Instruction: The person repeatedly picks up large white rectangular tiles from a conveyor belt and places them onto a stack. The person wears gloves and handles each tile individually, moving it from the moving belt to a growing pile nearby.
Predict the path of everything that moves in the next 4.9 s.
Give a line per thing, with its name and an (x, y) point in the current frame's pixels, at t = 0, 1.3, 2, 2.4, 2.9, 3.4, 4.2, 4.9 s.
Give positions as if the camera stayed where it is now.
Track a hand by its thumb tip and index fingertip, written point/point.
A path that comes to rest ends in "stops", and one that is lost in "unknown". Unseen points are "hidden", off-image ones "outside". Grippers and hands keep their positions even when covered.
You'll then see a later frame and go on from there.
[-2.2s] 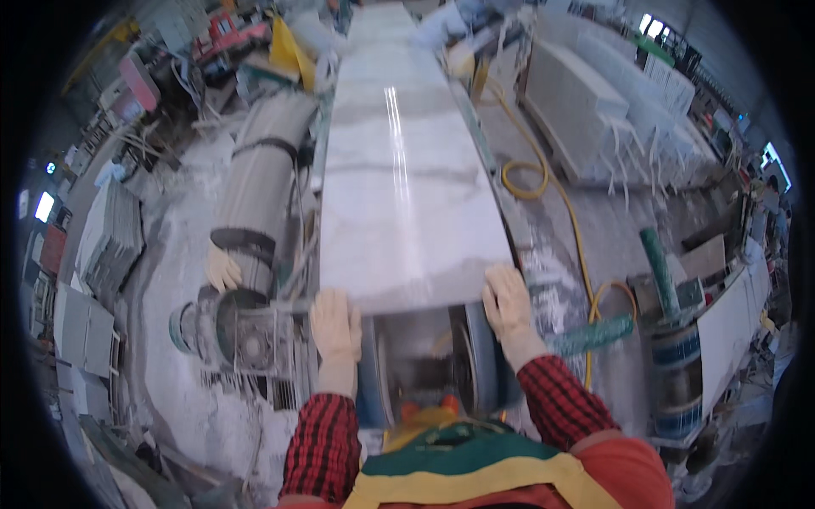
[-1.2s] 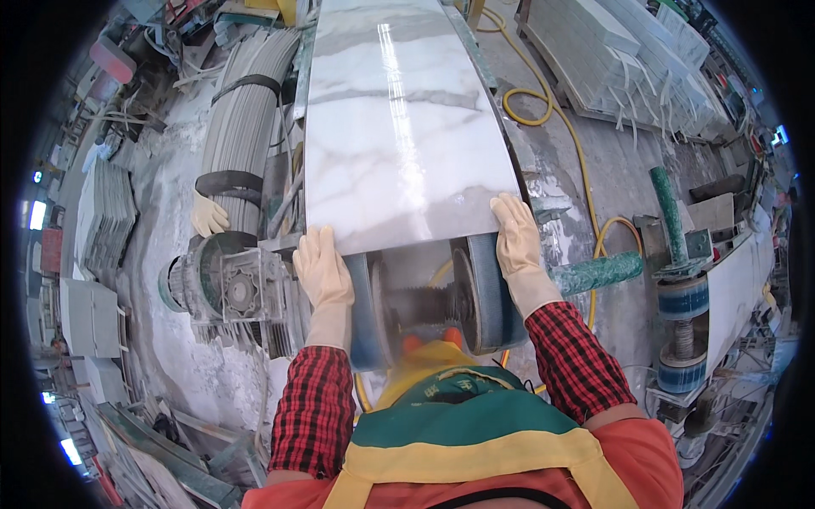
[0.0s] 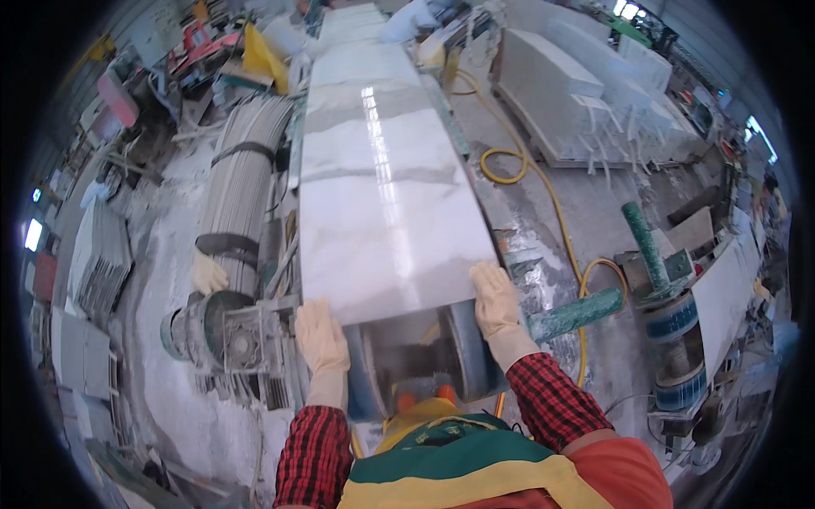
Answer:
white marble tile with thin grey veins: (390, 237) (400, 249) (399, 249) (393, 248) (393, 257) (400, 257) (382, 268) (379, 277)
left hand: (335, 320)/(321, 300) (328, 328)/(316, 309) (329, 334)/(317, 315) (331, 337)/(320, 319) (333, 342)/(323, 325) (334, 343)/(325, 329) (343, 318)/(330, 295) (338, 326)/(327, 304)
right hand: (483, 287)/(476, 271) (480, 298)/(475, 284) (480, 304)/(476, 289) (481, 305)/(475, 291) (483, 313)/(479, 299) (482, 316)/(479, 304) (452, 254)/(457, 230) (443, 229)/(451, 206)

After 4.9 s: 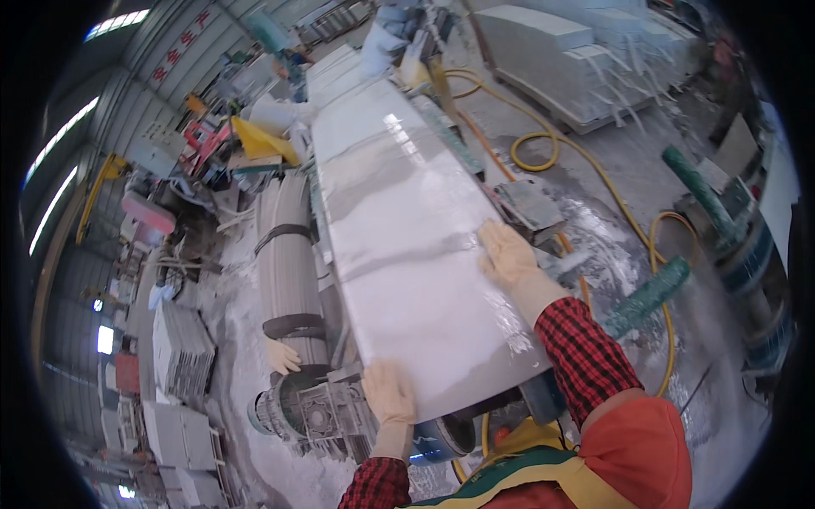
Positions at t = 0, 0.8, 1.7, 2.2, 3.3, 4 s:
white marble tile with thin grey veins: (433, 324) (452, 327) (471, 365) (484, 383) (491, 387) (492, 382)
left hand: (406, 379)/(391, 362) (417, 399)/(405, 382) (430, 447)/(417, 426) (423, 411)/(404, 387) (419, 412)/(406, 394) outside/(436, 504)
right hand: (483, 258)/(484, 230) (542, 398)/(552, 371) (525, 420)/(514, 417) (537, 444)/(532, 446) (538, 460)/(535, 456) (542, 452)/(530, 454)

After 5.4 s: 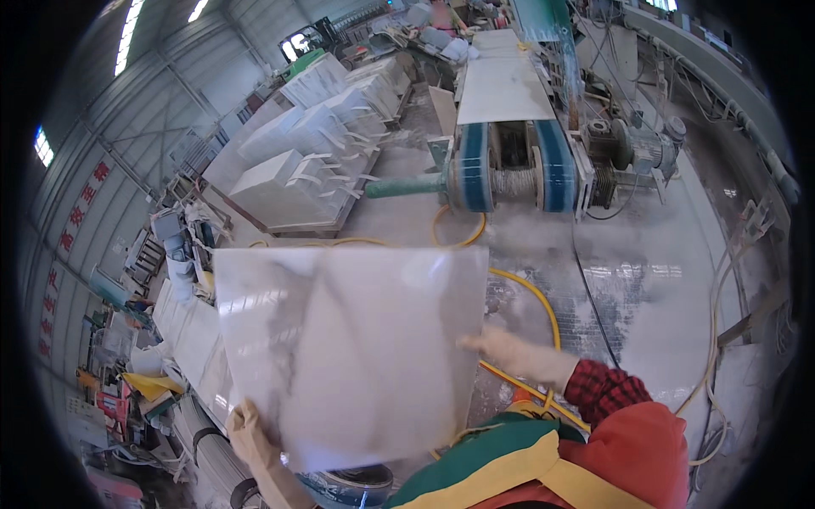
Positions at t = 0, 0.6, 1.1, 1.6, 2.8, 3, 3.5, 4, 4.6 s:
white marble tile with thin grey veins: (354, 354) (497, 257) (506, 210) (503, 180) (502, 151) (503, 152) (504, 150) (509, 157) (505, 148)
left hand: (242, 401)/(254, 411) (404, 267)/(409, 279) (434, 202)/(437, 216) (445, 190)/(442, 205) (449, 177)/(443, 174) (450, 178)/(444, 177) (456, 175)/(447, 171) (460, 174)/(449, 168) (416, 226)/(406, 221)
right hand: (458, 348)/(453, 339) (570, 226)/(563, 213) (569, 192)/(578, 202) (579, 228)/(576, 214) (571, 199)/(559, 186) (569, 200)/(565, 195) (574, 206)/(570, 194) (571, 200)/(579, 203) (498, 179)/(497, 170)

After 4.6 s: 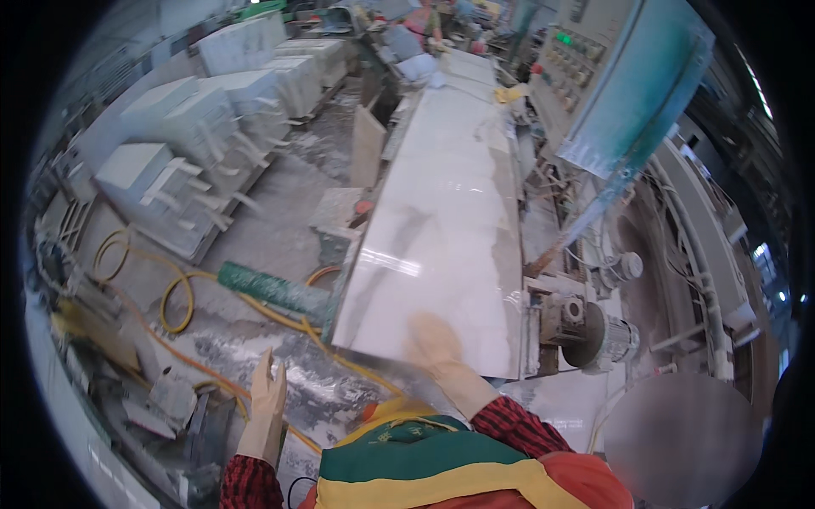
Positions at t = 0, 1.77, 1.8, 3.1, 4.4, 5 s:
white marble tile with thin grey veins: (436, 288) (437, 205) stops
left hand: (279, 367)/(267, 348) outside outside outside outside outside
right hand: (410, 343)/(413, 324) (313, 469)/(311, 462) (297, 479)/(291, 472) outside/(170, 504) stops

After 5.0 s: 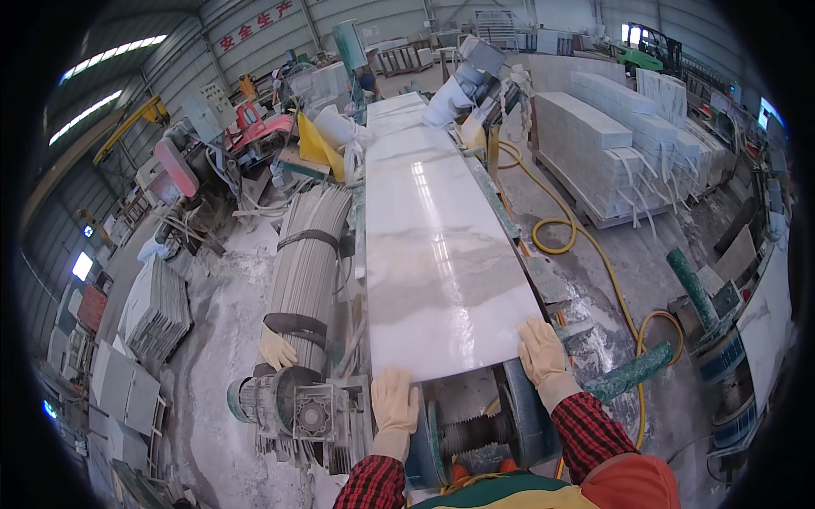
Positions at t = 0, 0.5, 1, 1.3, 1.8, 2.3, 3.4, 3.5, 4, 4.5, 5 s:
white marble tile with broad grey band: (448, 298) (450, 301) (452, 304) (452, 307) (452, 310) (453, 314) (454, 322) (455, 323) (455, 326) (461, 328) (459, 336)
left hand: (415, 392)/(407, 370) (416, 396)/(407, 373) (416, 399)/(408, 377) (416, 401)/(407, 380) (417, 404)/(408, 383) (418, 407)/(409, 387) (418, 415)/(409, 395) (418, 416)/(409, 395) (419, 417)/(411, 401) (411, 399)/(402, 378) (411, 403)/(400, 383)
right hand: (522, 345)/(523, 328) (523, 347)/(525, 333) (524, 353)/(526, 336) (525, 354)/(526, 339) (526, 357)/(527, 340) (528, 360)/(529, 344) (530, 368)/(532, 353) (530, 369)/(532, 354) (532, 371)/(534, 354) (533, 377)/(534, 360) (537, 379)/(537, 364)

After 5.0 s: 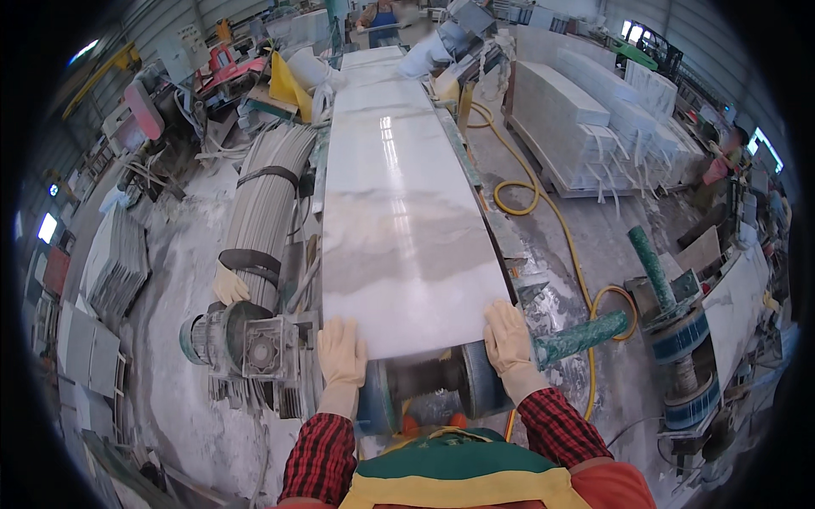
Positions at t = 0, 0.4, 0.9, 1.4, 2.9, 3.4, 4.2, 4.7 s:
white marble tile with broad grey band: (413, 270) (413, 271) (410, 273) (413, 276) (414, 287) (414, 291) (408, 304) (414, 302)
left hand: (362, 342)/(351, 321) (363, 344)/(352, 322) (360, 347)/(354, 328) (360, 350)/(354, 331) (362, 363)/(356, 348) (364, 366)/(358, 346) (371, 357)/(364, 331) (367, 348)/(360, 323)
right hand: (490, 326)/(490, 310) (489, 330)/(490, 312) (490, 335)/(493, 317) (491, 339)/(492, 322) (494, 352)/(496, 338) (489, 355)/(492, 334) (456, 244)/(461, 224) (485, 345)/(495, 319)

